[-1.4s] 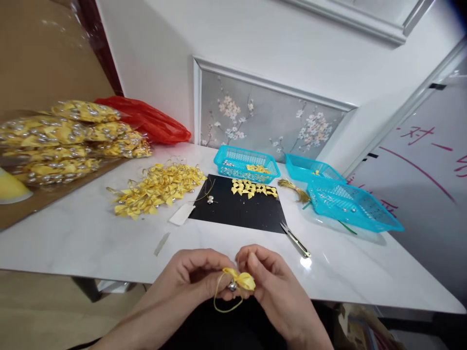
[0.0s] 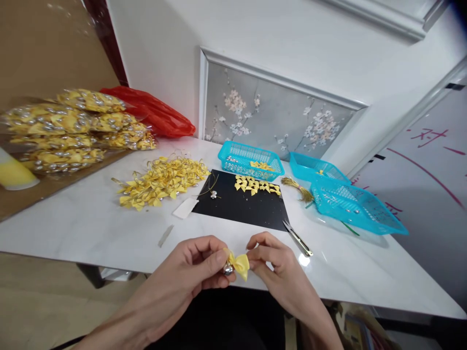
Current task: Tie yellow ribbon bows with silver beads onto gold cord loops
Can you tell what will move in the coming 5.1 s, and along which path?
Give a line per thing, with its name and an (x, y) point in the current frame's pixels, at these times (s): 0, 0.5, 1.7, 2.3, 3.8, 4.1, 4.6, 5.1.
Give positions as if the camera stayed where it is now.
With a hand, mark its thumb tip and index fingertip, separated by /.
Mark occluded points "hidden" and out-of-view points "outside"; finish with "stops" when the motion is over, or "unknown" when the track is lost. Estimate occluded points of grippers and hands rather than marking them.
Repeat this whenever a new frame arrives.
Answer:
yellow ribbon bow with silver bead: (235, 264) (233, 262) (239, 253) (241, 263) (229, 247) (234, 244) stops
gold cord loop: (227, 264) hidden hidden (232, 274) hidden hidden hidden hidden
gold cord loop: (211, 186) (211, 186) (211, 186) (211, 186) (211, 186) (211, 186) (211, 186) (228, 185)
thin sewing needle with thread: hidden hidden (286, 236) (275, 225) (255, 225) (252, 227) (254, 224) (255, 222)
left hand: (235, 250)/(230, 267) (234, 247)/(231, 262) (240, 260)/(234, 258) (239, 262)/(232, 269) (219, 241)/(230, 250) (202, 213)/(210, 216) (207, 197)/(206, 188) (209, 188)/(214, 192)
right hand: (250, 257)/(244, 266) (266, 238)/(260, 245) (275, 233)/(280, 242) (273, 228)/(272, 222) (255, 236)/(244, 232) (252, 239)/(242, 234) (248, 239)/(236, 234) (253, 226)/(241, 225)

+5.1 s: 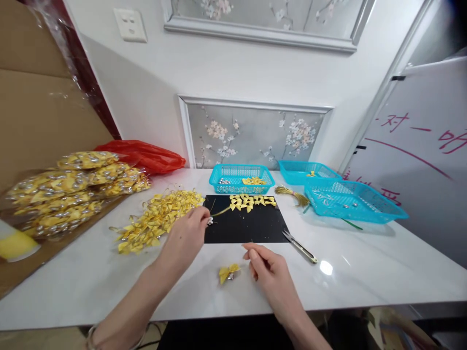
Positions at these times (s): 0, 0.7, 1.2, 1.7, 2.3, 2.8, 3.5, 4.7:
gold cord loop: (221, 211) (251, 261) (248, 290) (246, 290) (244, 296) (246, 322) (246, 304) (243, 300)
thin sewing needle with thread: (252, 242) hidden hidden (251, 259) (246, 269) (242, 278) hidden (245, 268)
left hand: (204, 218)/(210, 221) (240, 279)/(246, 281) (242, 282)/(241, 289) (247, 298)/(243, 302) (249, 304)/(246, 314) (246, 313)/(240, 312) (241, 289)/(246, 284) (240, 285)/(246, 304)
right hand: (250, 248)/(240, 249) (249, 241)/(242, 243) (253, 271)/(237, 254) (258, 279)/(235, 265) (254, 281)/(232, 277) (243, 295)/(226, 303) (254, 279)/(250, 297) (252, 284)/(242, 295)

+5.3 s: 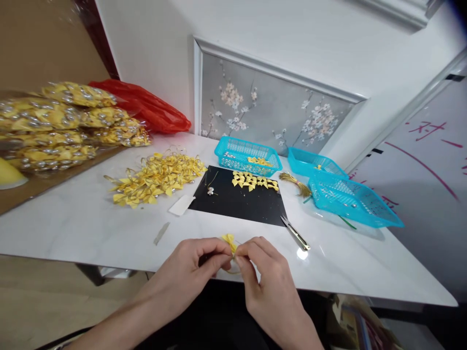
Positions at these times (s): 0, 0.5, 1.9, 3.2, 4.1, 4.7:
yellow ribbon bow with silver bead: (229, 242) (229, 242) (230, 246) (230, 242) (230, 227) (230, 231)
gold cord loop: (233, 271) (227, 270) (221, 272) (222, 271) (226, 251) (228, 250)
left hand: (233, 253)/(236, 269) (225, 246)/(223, 259) (223, 245)/(225, 265) (224, 244)/(227, 257) (221, 230)/(221, 234) (225, 232)/(226, 238)
right hand: (243, 255)/(233, 267) (250, 239)/(241, 244) (248, 249)/(231, 251) (241, 251)/(231, 258) (203, 275)/(183, 290) (250, 255)/(232, 243)

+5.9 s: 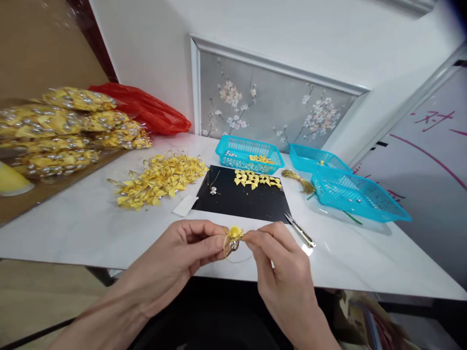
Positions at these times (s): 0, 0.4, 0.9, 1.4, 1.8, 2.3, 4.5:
yellow ribbon bow with silver bead: (233, 238) (232, 241) (232, 242) (235, 244) (233, 243) (232, 244) (223, 227)
gold cord loop: (238, 260) (235, 265) (233, 267) (230, 269) (232, 268) (227, 266) (221, 256)
left hand: (233, 239)/(227, 248) (232, 241)/(227, 252) (232, 243)/(227, 255) (236, 247)/(229, 258) (234, 245)/(229, 256) (235, 247)/(226, 261) (214, 232)/(219, 236)
right hand: (256, 240)/(240, 242) (252, 243)/(236, 247) (252, 247)/(235, 253) (250, 246)/(236, 254) (252, 248)/(232, 252) (246, 246)/(232, 254) (237, 264)/(216, 271)

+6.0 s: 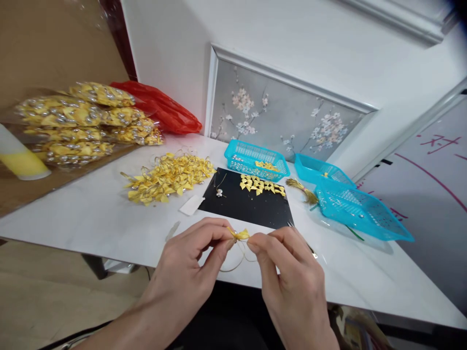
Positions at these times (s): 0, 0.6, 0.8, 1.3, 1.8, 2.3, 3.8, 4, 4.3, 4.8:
gold cord loop: (233, 266) (234, 267) (234, 267) (231, 270) (229, 269) (225, 269) (220, 269) (231, 278) (235, 278) (241, 280)
thin sewing needle with thread: (245, 241) hidden hidden hidden (240, 243) (237, 246) hidden hidden hidden hidden
left hand: (227, 238)/(236, 245) (227, 236)/(235, 245) (228, 237)/(236, 245) (232, 241)/(236, 250) (230, 238)/(240, 244) (234, 240)/(237, 247) (232, 241)/(235, 247) (233, 243)/(235, 251) (226, 243)/(233, 253) (229, 248)/(238, 261)
right hand: (260, 241)/(249, 246) (259, 241)/(248, 244) (257, 241)/(246, 242) (248, 241)/(239, 249) (252, 246)/(244, 256) (248, 249)/(241, 258) unknown

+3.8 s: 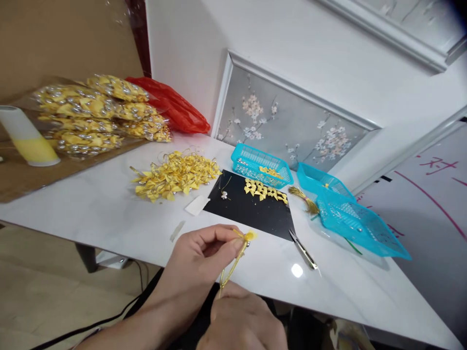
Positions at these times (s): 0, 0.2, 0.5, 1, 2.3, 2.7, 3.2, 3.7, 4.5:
yellow ribbon bow with silver bead: (247, 238) (248, 241) (248, 240) (252, 244) (256, 246) (261, 250) (261, 247) (258, 246) (256, 243)
gold cord loop: (231, 269) (243, 279) (247, 280) (252, 282) (267, 282) (260, 276) (260, 272) (249, 274) (252, 267)
left hand: (243, 243)/(246, 249) (244, 245)/(247, 253) (238, 244)/(245, 254) (240, 250)/(249, 263) (260, 254)/(259, 247) (251, 248)/(256, 257) (261, 244)/(255, 256) (259, 242)/(254, 255) (255, 243)/(253, 255)

